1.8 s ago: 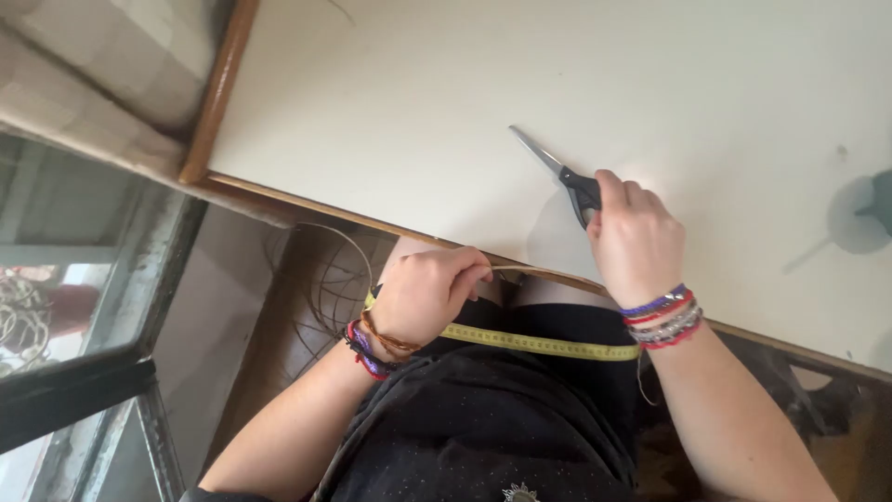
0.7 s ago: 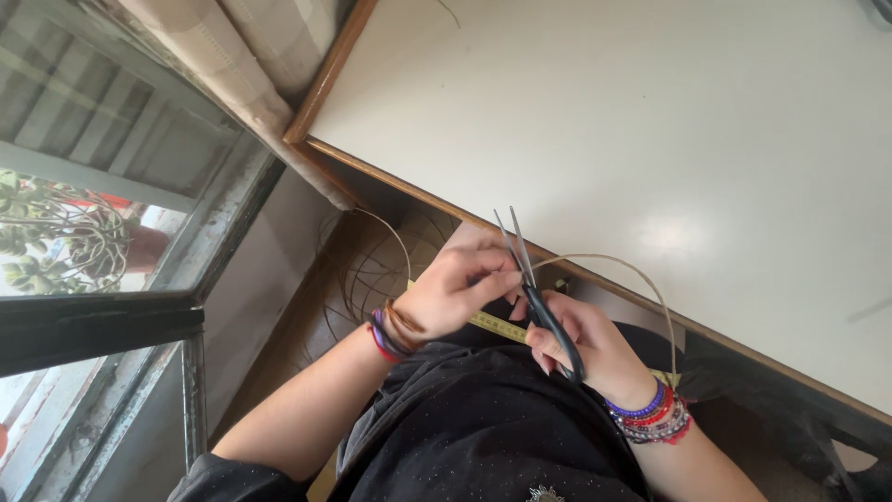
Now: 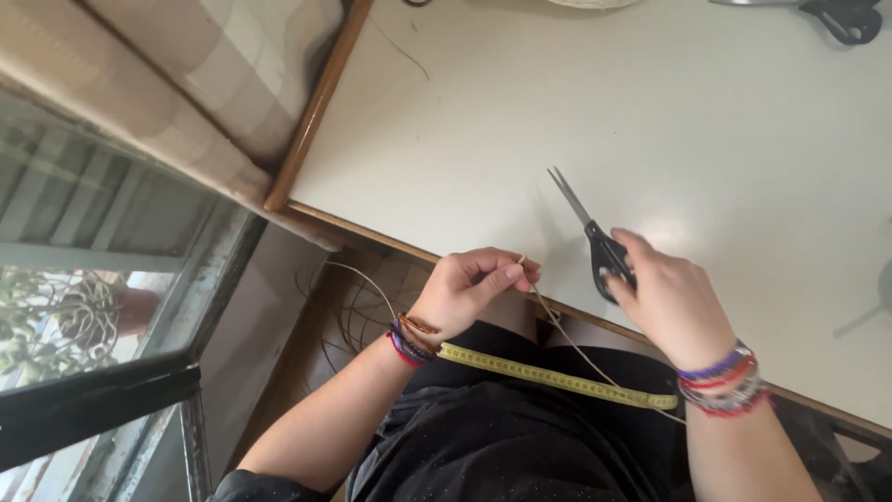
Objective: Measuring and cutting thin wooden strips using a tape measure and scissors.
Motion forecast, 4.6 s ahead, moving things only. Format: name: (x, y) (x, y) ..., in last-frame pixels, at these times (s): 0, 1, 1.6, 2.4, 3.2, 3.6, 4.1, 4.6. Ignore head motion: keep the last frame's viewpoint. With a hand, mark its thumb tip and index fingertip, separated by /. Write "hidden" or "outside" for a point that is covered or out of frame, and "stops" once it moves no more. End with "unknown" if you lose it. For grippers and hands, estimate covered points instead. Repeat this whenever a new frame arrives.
bunch of thin wooden strips: (531, 282) (542, 255) (565, 335) (566, 366) (549, 362) (543, 364) (540, 358) (535, 353)
yellow tape measure: (544, 376) (544, 376) (544, 376) (544, 376) (556, 337) (549, 336) (547, 329) (533, 337)
left hand: (518, 269)/(528, 289) (543, 252)/(544, 247) (574, 321)/(580, 313) (453, 265)/(420, 238) (493, 312)/(481, 302) (454, 339)/(411, 345) (445, 309)/(436, 325) (427, 302)/(414, 303)
right hand: (609, 278)/(616, 232) (537, 287)/(509, 296) (567, 351)/(537, 372) (611, 401)/(606, 428) (595, 392)/(589, 422) (592, 394)/(585, 422) (592, 389)/(586, 416) (586, 385)/(577, 408)

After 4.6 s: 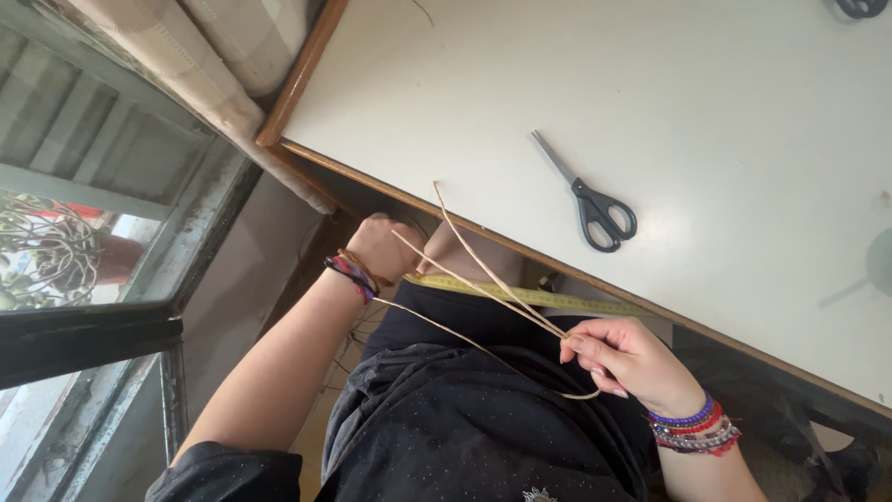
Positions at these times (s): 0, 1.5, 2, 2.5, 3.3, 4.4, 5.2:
bunch of thin wooden strips: (524, 310) (529, 312) (544, 316) (583, 359) (529, 343) (563, 354) (533, 332)
yellow tape measure: (523, 296) (543, 334) stops
left hand: (419, 262)/(406, 262) (478, 349)/(473, 343) (522, 312)/(519, 320) (601, 388)/(607, 321) (489, 325)/(500, 333) (555, 373)/(548, 366) (442, 326)/(423, 347)
right hand: (573, 342)/(562, 365) (576, 340)/(568, 362) (610, 347)/(594, 365) (601, 368)/(599, 389) (600, 347)/(585, 358) (588, 367)/(586, 390) (655, 368)/(644, 393)

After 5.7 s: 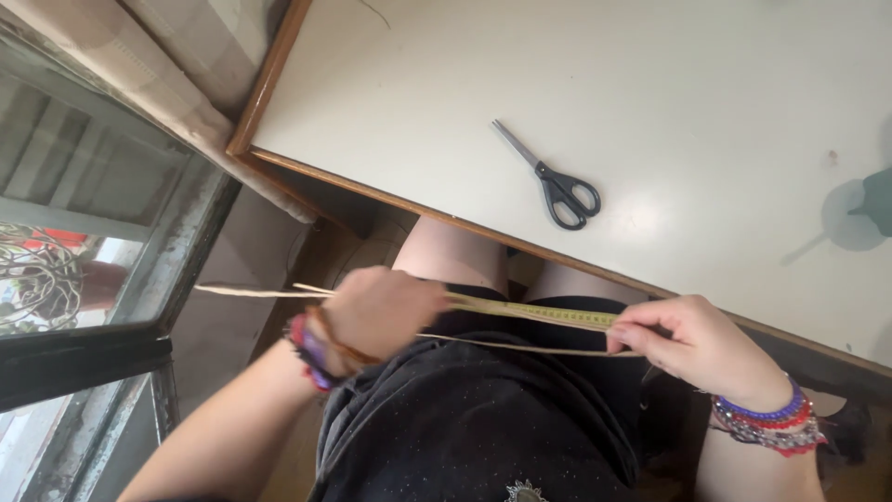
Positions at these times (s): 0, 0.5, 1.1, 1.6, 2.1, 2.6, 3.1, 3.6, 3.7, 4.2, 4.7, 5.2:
black-handled scissors: (546, 174) (546, 174) (546, 174) (546, 174) (546, 174) (546, 174) (546, 174) (546, 174) (546, 174) (544, 170) (541, 205) (507, 275)
bunch of thin wooden strips: (509, 308) (510, 302) (512, 303) (503, 278) (506, 291) (507, 292) (514, 301) (540, 295) (536, 288) (477, 277) (458, 249) (476, 259)
left hand: (429, 304)/(438, 309) (452, 306)/(430, 318) (446, 303)/(438, 306) (421, 273)/(403, 289) (437, 291)/(415, 291) (441, 292)/(426, 308) (475, 302)/(459, 311) (553, 316)/(532, 295) (536, 296)/(522, 293) (463, 283)/(454, 306) (451, 260)/(447, 275) (466, 266)/(461, 276)
right hand: (616, 330)/(615, 357) (612, 319)/(604, 340) (605, 314)/(596, 331) (609, 299)/(599, 324) (595, 306)/(589, 329) (591, 296)/(578, 311) (585, 309)/(575, 328) (546, 298)/(559, 314) (553, 279)/(558, 301) (572, 201)/(566, 173) (537, 256)/(542, 225) (506, 324)/(490, 303)

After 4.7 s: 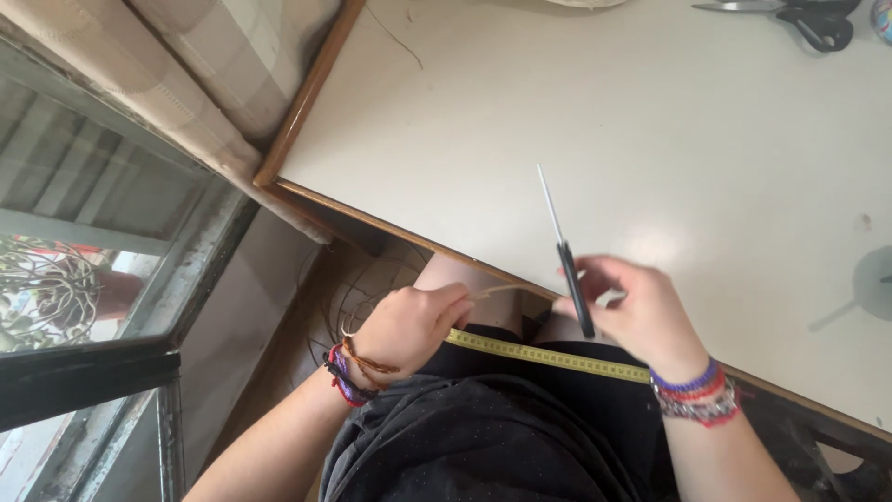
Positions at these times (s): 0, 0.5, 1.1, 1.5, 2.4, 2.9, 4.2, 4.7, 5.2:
black-handled scissors: (566, 258) (530, 334) (543, 331) (582, 238) stops
bunch of thin wooden strips: (477, 294) (496, 308) (515, 315) (516, 318) (516, 280) (528, 310) (519, 323) (555, 346) (525, 358)
left hand: (470, 306)/(464, 319) (485, 316)/(479, 323) (512, 330)/(511, 359) (518, 328)/(526, 351) (521, 276)/(545, 267) (534, 301)/(548, 309) (415, 304)/(431, 306) (551, 353)/(525, 353) (538, 381)/(517, 343)
right hand: (557, 307)/(564, 274) (525, 383)/(508, 355) (541, 370)/(530, 362) (600, 275)/(604, 239) (525, 310)/(508, 328) (538, 327)/(538, 364) (668, 385)/(676, 417) (585, 349)/(587, 370) (586, 375)/(606, 396)

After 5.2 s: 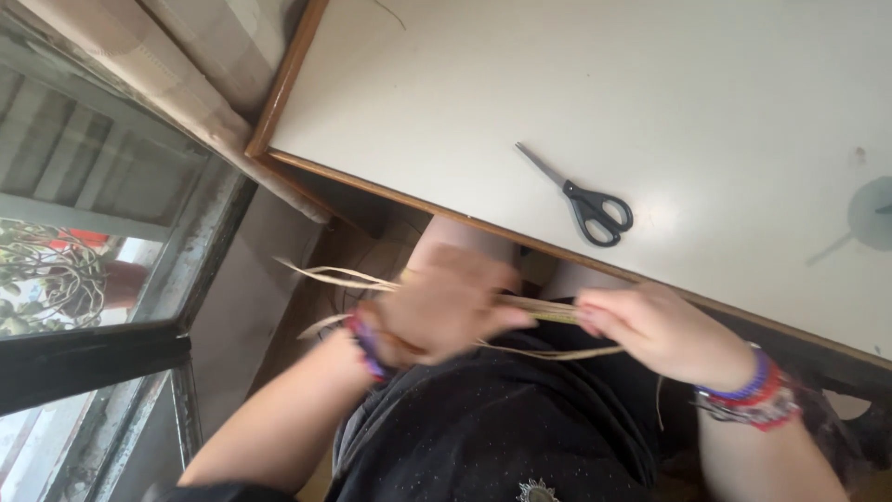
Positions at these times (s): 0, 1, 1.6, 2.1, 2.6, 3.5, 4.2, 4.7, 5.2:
bunch of thin wooden strips: (523, 304) (519, 271) (517, 276) (518, 281) (532, 292) (540, 289) (527, 283) (516, 277) (528, 288)
left hand: (534, 319)/(514, 292) (446, 267)/(425, 269) (435, 272)/(413, 276) (441, 277)/(489, 268) (494, 291)/(473, 303) (548, 298)/(530, 293) (487, 280)/(469, 294) (495, 285)/(469, 301) (505, 287)/(498, 290)
right hand: (583, 317)/(604, 336) (649, 295)/(654, 322) (667, 308)/(663, 328) (645, 301)/(648, 325) (625, 304)/(598, 300) (552, 286)/(537, 293) (596, 284)/(581, 290) (586, 279)/(576, 287) (573, 288)/(567, 306)

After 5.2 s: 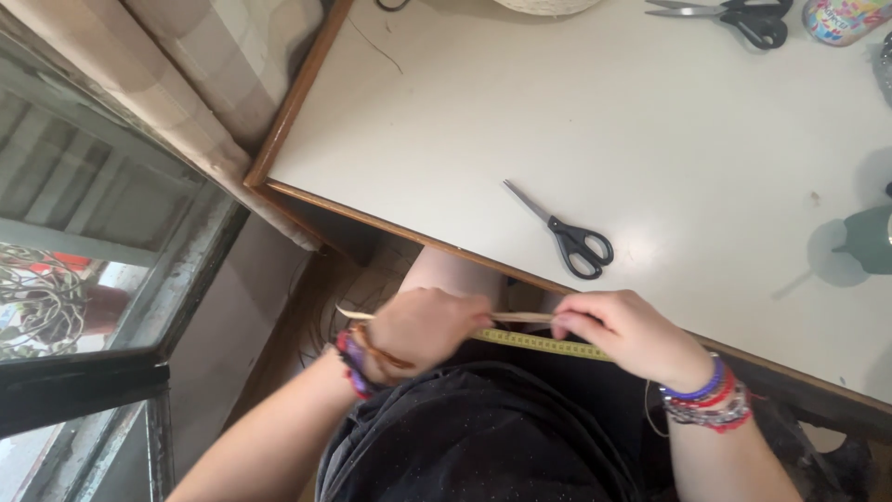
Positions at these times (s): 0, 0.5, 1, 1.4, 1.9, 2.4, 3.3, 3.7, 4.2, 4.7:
black-handled scissors: (559, 227) (559, 227) (560, 229) (548, 225) (515, 285) (538, 290) (573, 226) stops
bunch of thin wooden strips: (516, 318) (519, 331) (493, 292) (447, 259) (483, 272) (500, 285) (486, 248) (506, 254) (517, 262) (524, 306)
left hand: (494, 317)/(487, 320) (516, 346)/(511, 319) (483, 298)/(475, 319) (439, 270)/(440, 292) (478, 283)/(479, 306) (507, 292)/(501, 330) (493, 246)/(514, 268) (512, 251)/(536, 252) (523, 261)/(541, 272) (540, 298)/(544, 307)
right hand: (559, 319)/(553, 336) (549, 326)/(559, 349) (589, 264)/(586, 225) (566, 269)/(561, 225) (515, 334)/(509, 320) (534, 331)/(538, 343) (526, 287)/(519, 300) (515, 281)/(506, 296) (524, 287)/(511, 311) (530, 326)/(547, 352)

